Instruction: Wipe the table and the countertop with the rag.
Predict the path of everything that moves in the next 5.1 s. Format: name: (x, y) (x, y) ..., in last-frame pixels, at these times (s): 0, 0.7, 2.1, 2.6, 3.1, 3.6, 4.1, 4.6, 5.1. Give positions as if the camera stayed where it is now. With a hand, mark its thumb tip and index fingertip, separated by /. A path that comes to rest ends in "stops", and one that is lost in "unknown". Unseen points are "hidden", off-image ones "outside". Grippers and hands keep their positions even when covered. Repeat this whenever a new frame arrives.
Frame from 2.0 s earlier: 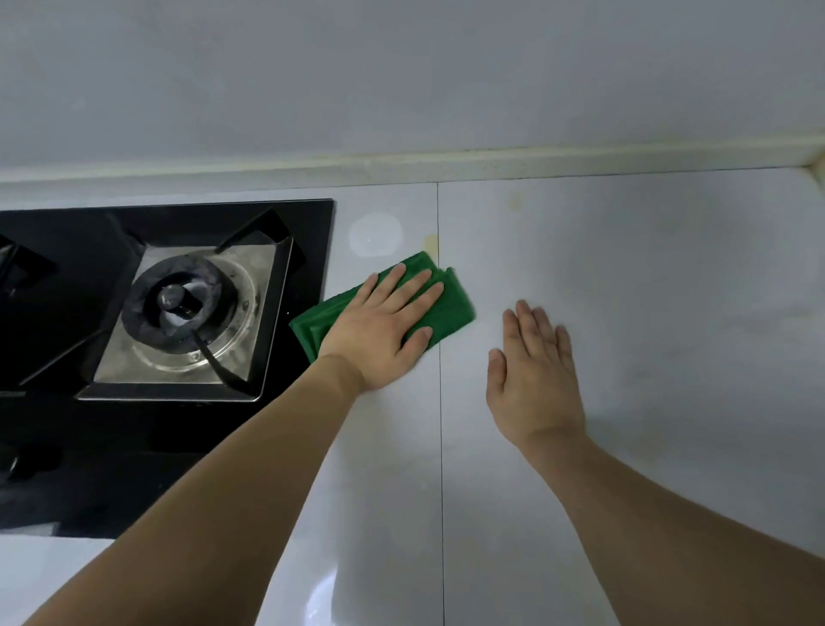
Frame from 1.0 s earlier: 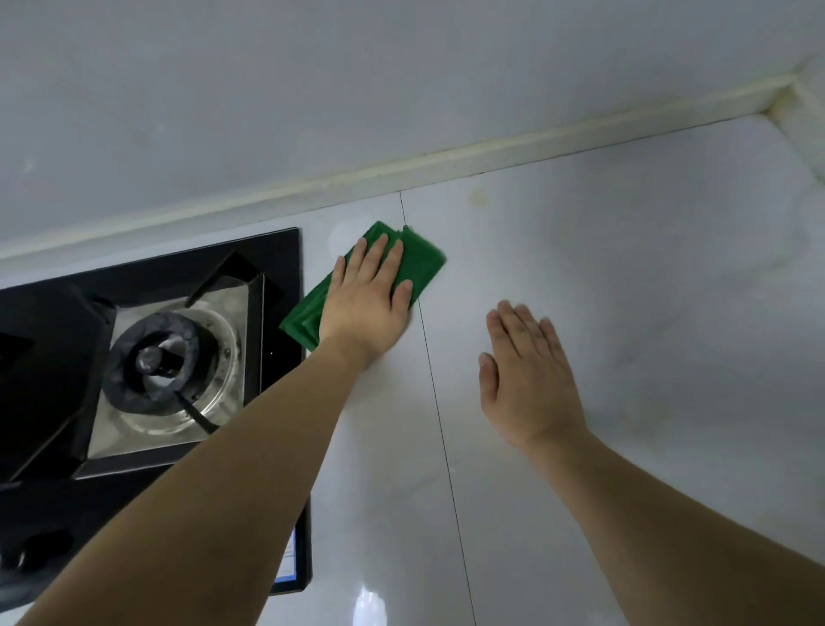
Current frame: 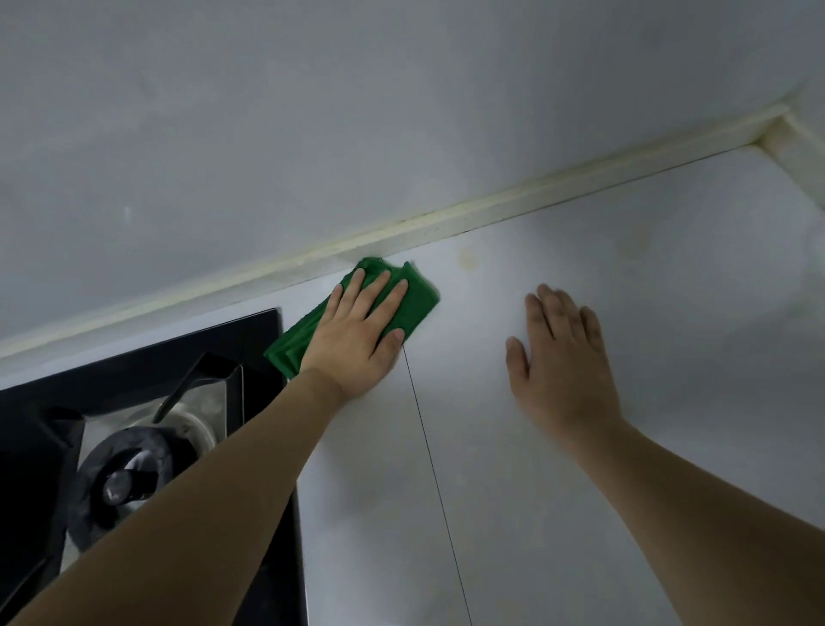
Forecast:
green rag: (353, 320) (369, 317) (455, 287) (476, 258) (468, 266) (466, 265) (514, 246) (585, 223) (703, 187)
left hand: (398, 326)/(399, 280) (409, 293)/(382, 254) (504, 277)/(491, 233) (517, 281)/(534, 239) (512, 285)/(538, 242) (505, 280)/(530, 239) (559, 256)/(576, 214) (632, 236)/(653, 196) (752, 202)/(769, 164)
right hand: (518, 339)/(539, 299) (529, 333)/(545, 299) (553, 332)/(577, 305) (553, 328)/(580, 304) (562, 327)/(598, 306) (556, 328)/(591, 307) (780, 355)/outside (771, 362)/(809, 355) (790, 356)/outside

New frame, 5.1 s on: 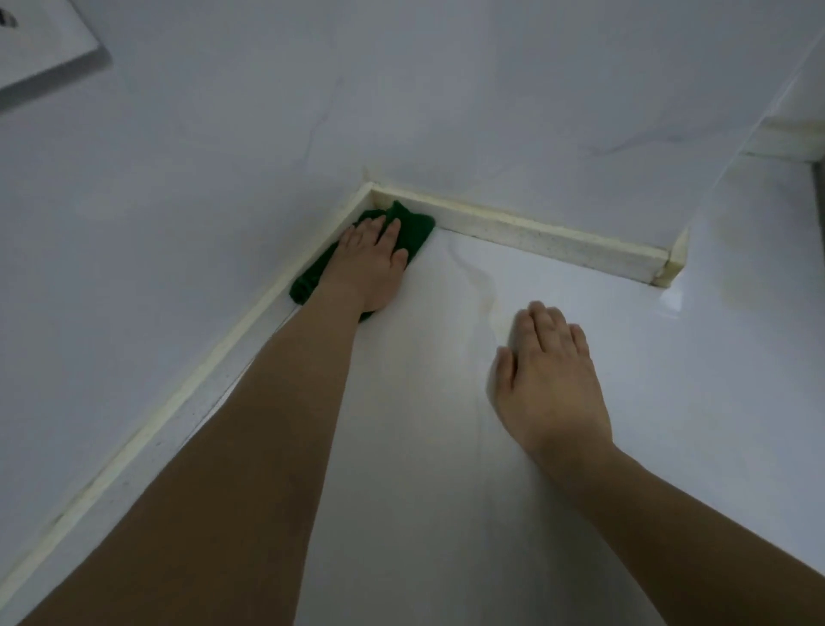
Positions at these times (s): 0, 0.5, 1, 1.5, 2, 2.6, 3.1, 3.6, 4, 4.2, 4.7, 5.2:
green rag: (365, 257) (389, 259) (396, 286) (340, 405) (255, 558) (248, 584) outside (336, 511) (396, 398) (421, 342) (443, 278) (473, 287)
left hand: (400, 248)/(390, 219) (431, 247)/(419, 216) (438, 277)/(429, 240) (389, 394)/(379, 338) (309, 543)/(305, 461) (308, 562)/(303, 483) (348, 596)/(333, 509) (397, 485)/(381, 416) (448, 384)/(433, 330) (470, 332)/(454, 286) (489, 266)/(474, 231) (523, 280)/(507, 243)
right hand: (506, 343)/(527, 302) (508, 343)/(529, 301) (508, 343)/(529, 303) (509, 356)/(528, 321) (390, 534)/(420, 438) (389, 534)/(424, 450) (521, 459)/(527, 396) (568, 441)/(570, 396) (581, 420)/(585, 373) (583, 416)/(584, 369) (587, 417)/(583, 381) (580, 417)/(581, 374)

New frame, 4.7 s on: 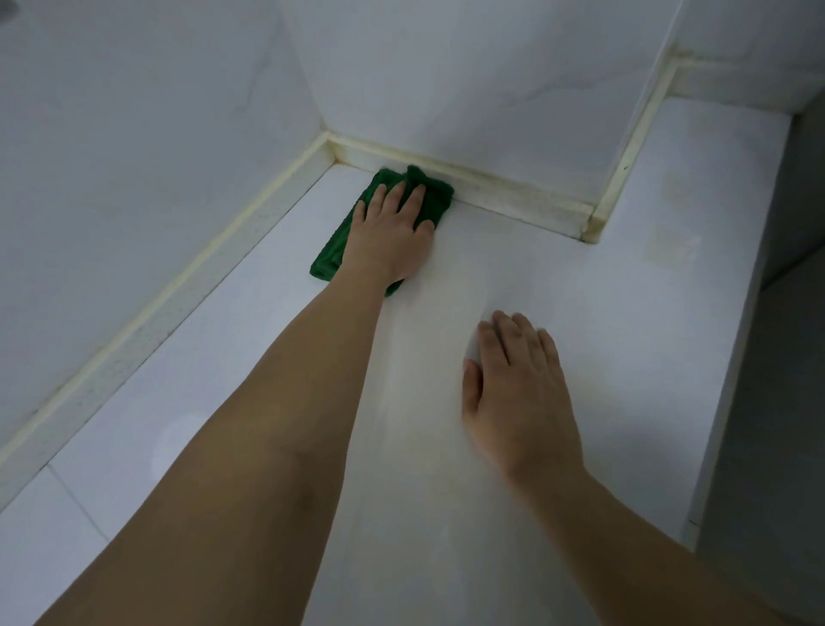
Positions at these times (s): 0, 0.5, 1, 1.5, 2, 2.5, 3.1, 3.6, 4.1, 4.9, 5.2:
green rag: (383, 230) (409, 239) (357, 332) (234, 523) (239, 562) (335, 424) (413, 279) (435, 251) (451, 269) (331, 515) (289, 606)
left hand: (425, 219)/(417, 184) (453, 234)/(445, 196) (402, 328)/(397, 278) (290, 523)/(295, 447) (301, 562)/(297, 472) (391, 410)/(379, 349) (460, 272)/(452, 224) (484, 243)/(475, 200) (498, 265)/(493, 219) (390, 506)/(389, 437) (352, 597)/(351, 511)
right hand: (477, 361)/(492, 331) (474, 361)/(489, 324) (474, 364)/(489, 326) (473, 367)/(489, 340) (475, 366)/(488, 338) (479, 363)/(490, 322) (581, 356)/(595, 330) (580, 353)/(593, 325) (584, 351)/(595, 321) (594, 479)/(613, 428) (596, 502)/(614, 472)

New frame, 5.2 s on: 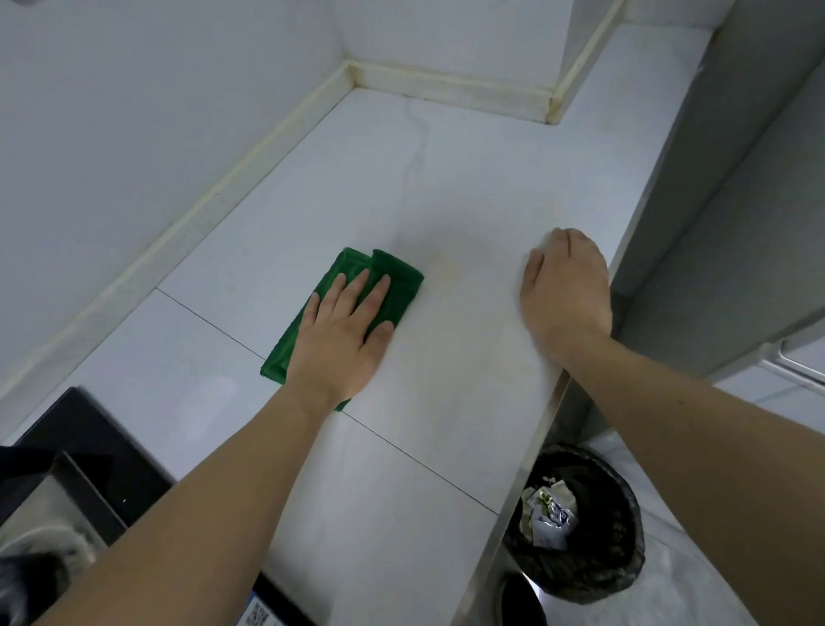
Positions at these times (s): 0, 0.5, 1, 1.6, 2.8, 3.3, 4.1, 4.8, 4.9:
green rag: (343, 327) (356, 343) (399, 273) (449, 166) (457, 188) (397, 307) (425, 325) (485, 193) (493, 173)
left hand: (384, 319)/(382, 274) (404, 329)/(398, 281) (443, 259)/(436, 215) (480, 158)/(482, 124) (492, 182)/(493, 147) (439, 299)/(439, 256) (475, 316)/(463, 264) (527, 180)/(522, 145) (533, 161)/(528, 128)
right hand: (542, 252)/(559, 248) (541, 252)/(563, 237) (598, 166)/(617, 149) (592, 181)/(605, 170) (593, 178)/(603, 174) (584, 212)/(606, 197) (589, 212)/(604, 209) (622, 174)/(642, 155) (624, 176)/(643, 155)

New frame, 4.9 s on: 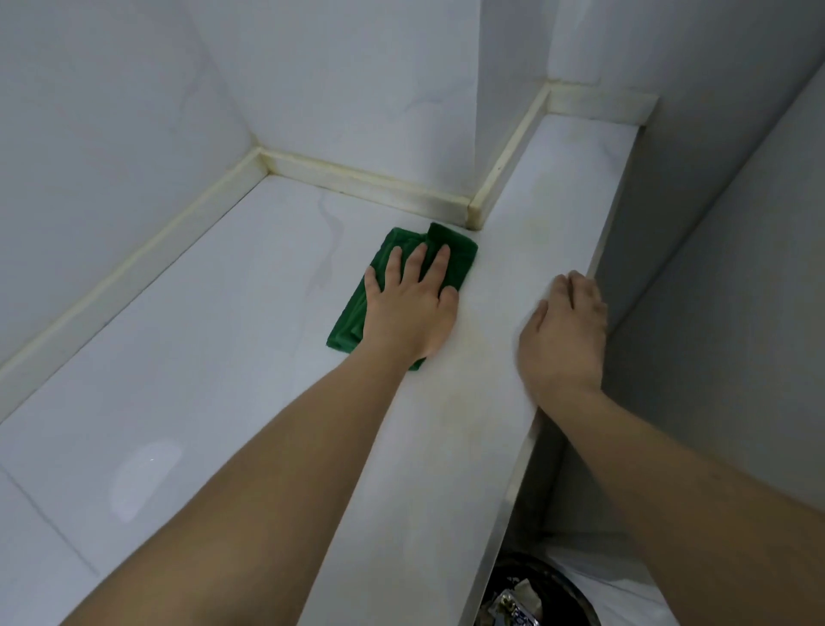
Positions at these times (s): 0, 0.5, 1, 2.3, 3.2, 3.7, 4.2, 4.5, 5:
green rag: (404, 294) (428, 272) (428, 320) outside (410, 394) (454, 285) (479, 294) (468, 322) (403, 455)
left hand: (446, 284)/(441, 243) (471, 256)/(464, 222) (467, 309)/(466, 265) outside/(367, 539) (457, 386)/(454, 328) (495, 278)/(492, 234) (522, 290)/(520, 244) (508, 318)/(510, 271) (451, 452)/(453, 388)
right hand: (548, 304)/(568, 277) (548, 308)/(569, 277) (547, 308)/(568, 275) (487, 472)/(513, 418) (535, 417)/(568, 281) (550, 394)/(569, 283) (543, 405)/(569, 281) (541, 403)/(572, 281) (544, 429)/(551, 354)

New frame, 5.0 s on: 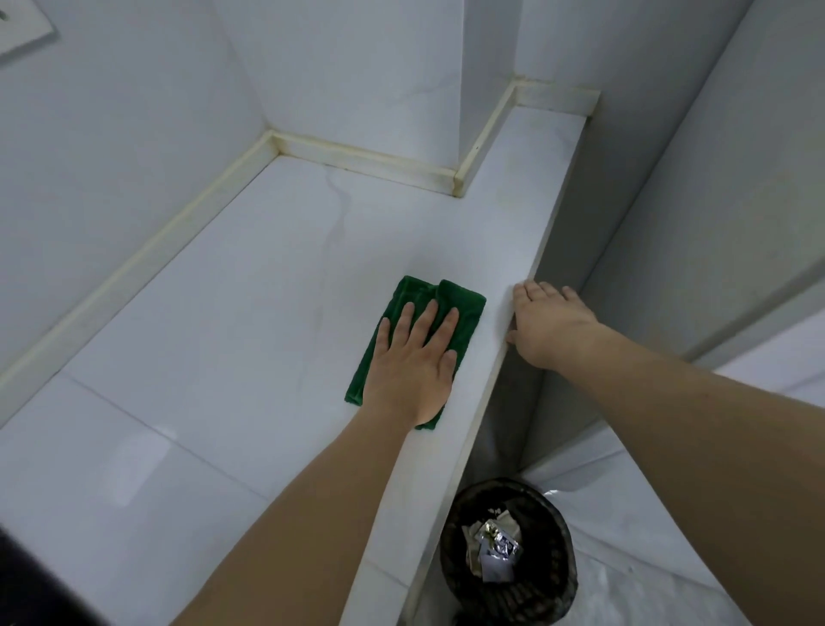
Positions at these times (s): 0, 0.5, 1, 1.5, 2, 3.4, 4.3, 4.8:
green rag: (415, 351) (364, 464) (365, 467) (364, 460) (398, 485) (489, 259) (532, 194) (529, 186)
left hand: (450, 346)/(450, 302) (404, 469)/(406, 406) (264, 413)/(251, 375) (269, 399)/(246, 367) (271, 400)/(251, 368) (390, 236)/(369, 213) (403, 192)/(373, 178) (404, 191)/(372, 177)
right hand: (515, 330)/(520, 279) (474, 406)/(469, 352) (320, 442)/(334, 385) (315, 442)/(330, 387) (348, 463)/(358, 403) (457, 238)/(466, 209) (514, 169)/(543, 160) (491, 180)/(511, 161)

